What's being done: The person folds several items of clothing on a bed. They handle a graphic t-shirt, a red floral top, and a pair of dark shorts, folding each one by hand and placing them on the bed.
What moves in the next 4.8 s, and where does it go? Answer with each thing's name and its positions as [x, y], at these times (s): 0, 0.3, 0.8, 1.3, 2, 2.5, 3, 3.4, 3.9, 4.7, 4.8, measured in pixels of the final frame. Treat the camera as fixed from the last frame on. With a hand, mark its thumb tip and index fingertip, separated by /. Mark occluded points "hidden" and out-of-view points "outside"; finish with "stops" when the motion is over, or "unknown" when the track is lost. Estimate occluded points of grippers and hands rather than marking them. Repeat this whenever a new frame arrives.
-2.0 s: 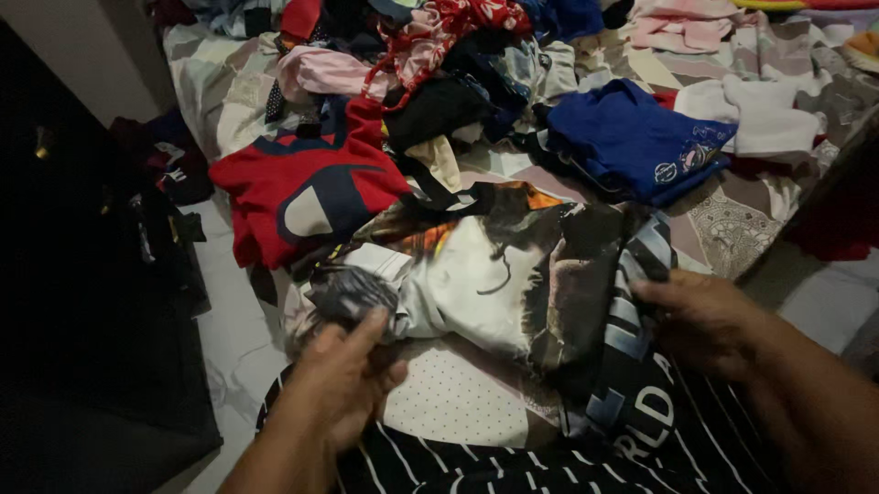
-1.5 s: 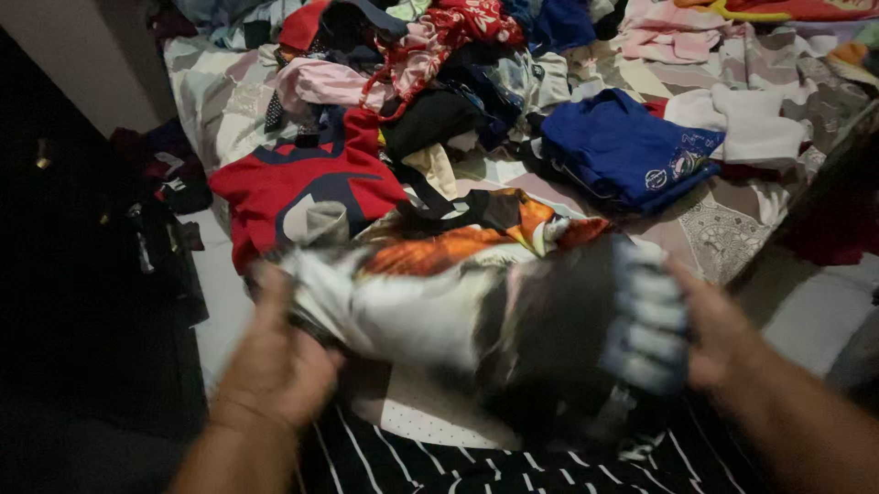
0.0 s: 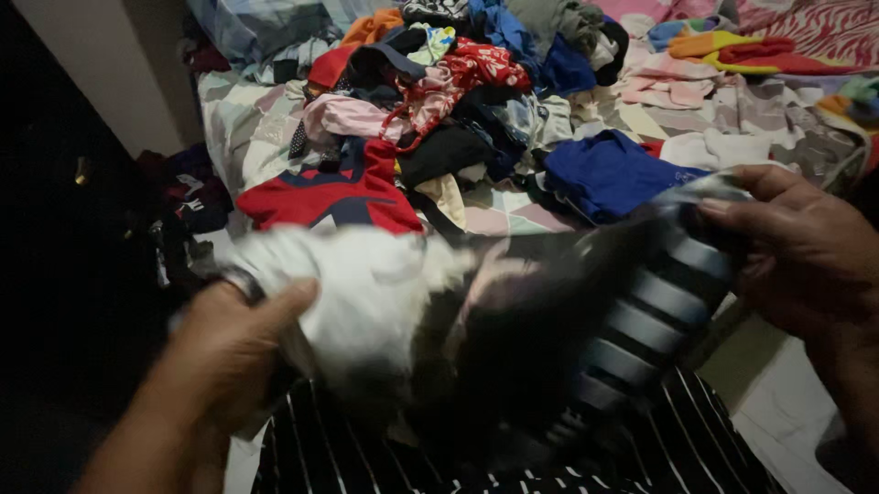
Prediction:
Call of Duty graphic t-shirt: [474, 322] [473, 326] [478, 350] [484, 361] [484, 376] [476, 269] [509, 377] [498, 371] [473, 363] [480, 349] [481, 348]
left hand: [296, 271]/[310, 262] [260, 272]/[271, 280] [326, 325]/[316, 319] [334, 405]/[327, 346] [401, 370]/[392, 344] [343, 210]/[350, 192] [417, 329]/[392, 293] [370, 354]/[360, 351] [317, 355]/[298, 327] [432, 307]/[415, 300] [422, 297]/[417, 293]
right hand: [712, 198]/[702, 182] [729, 196]/[730, 161] [694, 243]/[691, 205] [683, 250]/[682, 233] [573, 380]/[552, 358] [603, 173]/[598, 153] [637, 320]/[633, 308] [636, 257]/[618, 253] [530, 247]/[523, 216] [525, 388]/[506, 362] [525, 388]/[502, 361]

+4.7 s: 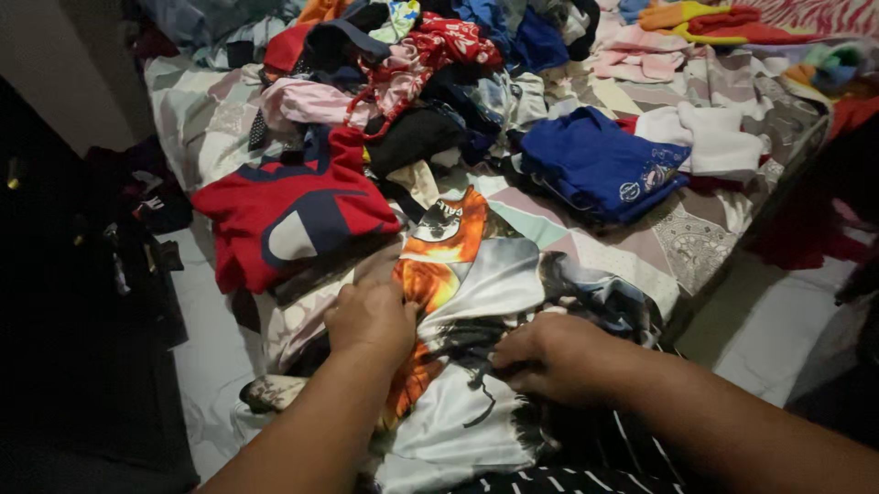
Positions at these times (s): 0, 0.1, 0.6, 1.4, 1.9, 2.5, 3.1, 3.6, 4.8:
Call of Duty graphic t-shirt: [467, 350] [467, 348] [421, 365] [410, 373] [396, 391] [420, 371] [465, 383] [457, 381] [412, 375]
left hand: [414, 308]/[395, 301] [403, 297]/[397, 293] [187, 276]/[197, 298] [193, 311]/[208, 302] [43, 374]/[63, 372] [233, 281]/[222, 282] [448, 288]/[460, 281] [429, 283]/[444, 282] [194, 347]/[210, 336]
right hand: [515, 389]/[494, 362] [515, 389]/[490, 361] [557, 309]/[548, 293] [553, 278]/[551, 279] [626, 334]/[628, 329] [549, 270]/[544, 259] [559, 323]/[543, 301] [516, 319]/[500, 324] [559, 304]/[562, 282]

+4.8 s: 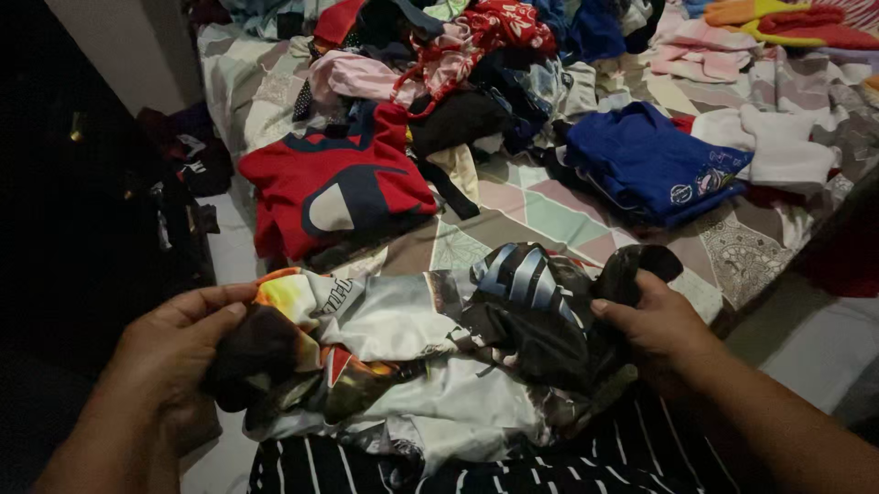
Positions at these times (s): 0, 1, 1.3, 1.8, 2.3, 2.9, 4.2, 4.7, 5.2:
Call of Duty graphic t-shirt: [439, 357] [448, 356] [447, 355] [456, 354] [462, 358] [504, 31] [491, 290] [488, 294] [479, 318]
left hand: [235, 307]/[250, 298] [275, 312]/[288, 304] [275, 313]/[288, 305] [324, 319]/[308, 300] [419, 316]/[431, 314] outside [260, 359]/[274, 375] [284, 331]/[298, 342] [315, 339]/[295, 324]
right hand: [595, 302]/[599, 280] [595, 305]/[590, 297] [597, 307]/[592, 300] [566, 301]/[574, 300] [518, 331]/[508, 313] [532, 13]/outside [751, 298]/[758, 299] [580, 309]/[562, 278] [551, 347]/[550, 336]

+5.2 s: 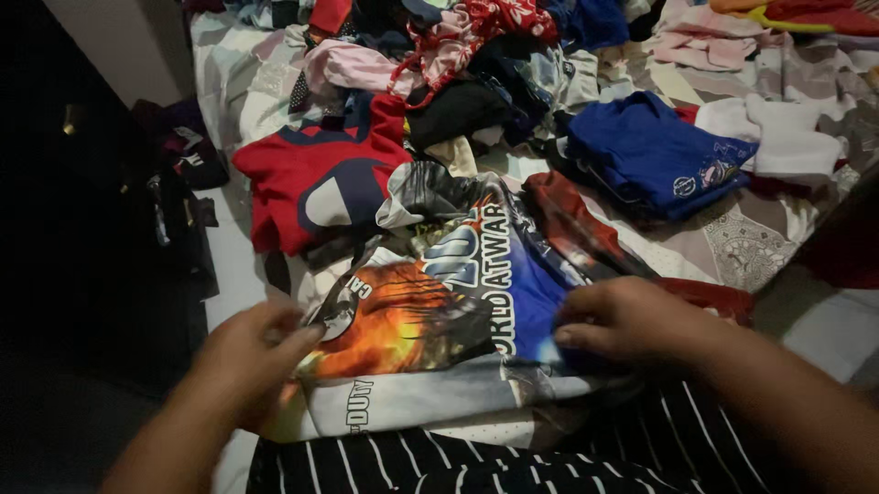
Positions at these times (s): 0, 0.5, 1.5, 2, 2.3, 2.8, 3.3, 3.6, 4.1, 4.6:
Call of Duty graphic t-shirt: [481, 313] [477, 308] [478, 300] [500, 318] [506, 317] [494, 319] [490, 314] [488, 312] [496, 306] [500, 299]
left hand: [318, 334]/[298, 319] [333, 261]/[325, 261] [462, 324]/[461, 290] [427, 320]/[433, 304] [445, 349]/[439, 286] [449, 441]/[416, 346] [448, 428]/[420, 344] [433, 373]/[419, 351] [398, 364]/[428, 314] [391, 353]/[399, 353]
right hand: [553, 342]/[552, 331] [480, 318]/[481, 315] [514, 359]/[501, 330] [689, 374]/[681, 359] [677, 319]/[672, 271] [572, 383]/[554, 336] [555, 407]/[546, 335] [548, 388]/[544, 338] [552, 405]/[537, 326] [626, 366]/[596, 302]

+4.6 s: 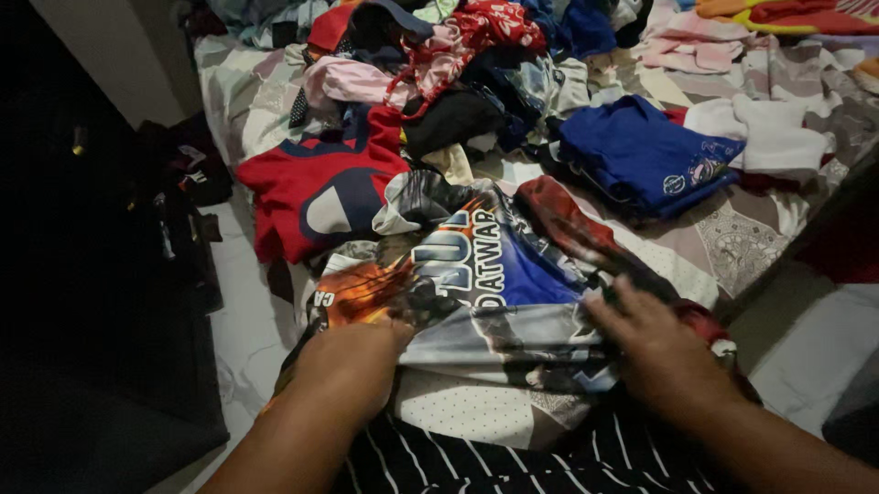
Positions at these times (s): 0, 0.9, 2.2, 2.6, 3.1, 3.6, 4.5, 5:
Call of Duty graphic t-shirt: [494, 295] [492, 297] [495, 300] [495, 307] [492, 322] [489, 326] [476, 322] [479, 319]
left hand: [388, 350]/[397, 350] [366, 382]/[392, 332] [363, 382]/[399, 324] [363, 406]/[398, 347] [376, 444]/[423, 366] [303, 383]/[301, 383] [263, 384]/[260, 382] [272, 410]/[250, 398]
right hand: [620, 358]/[588, 296] [713, 271]/[717, 261] [629, 353]/[572, 302] [630, 342]/[580, 318] [663, 384]/[598, 328] [528, 336]/[495, 300] [483, 367]/[455, 325] [483, 364]/[456, 321]

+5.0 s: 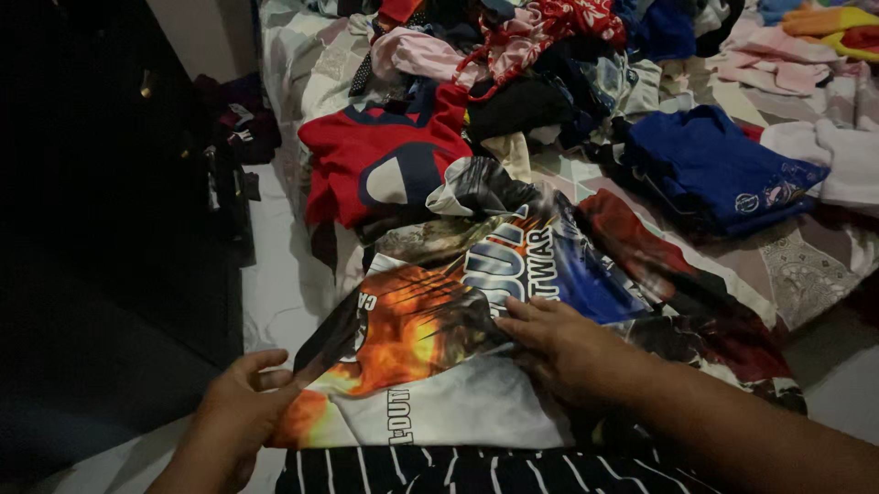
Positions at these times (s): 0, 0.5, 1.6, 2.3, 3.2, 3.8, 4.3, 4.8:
left hand: [301, 382]/[278, 367] [320, 385]/[317, 403] [310, 388]/[305, 398] [437, 352]/[431, 332] [374, 313]/[389, 330] [343, 348]/[331, 313] [527, 372]/[524, 338] [542, 400]/[541, 344]
right hand: [519, 365]/[495, 318] [488, 306]/[486, 281] [462, 301]/[466, 300] [461, 330]/[459, 312] [460, 384]/[443, 383] [538, 363]/[516, 329] [656, 314]/[681, 272] [743, 275]/[753, 256]

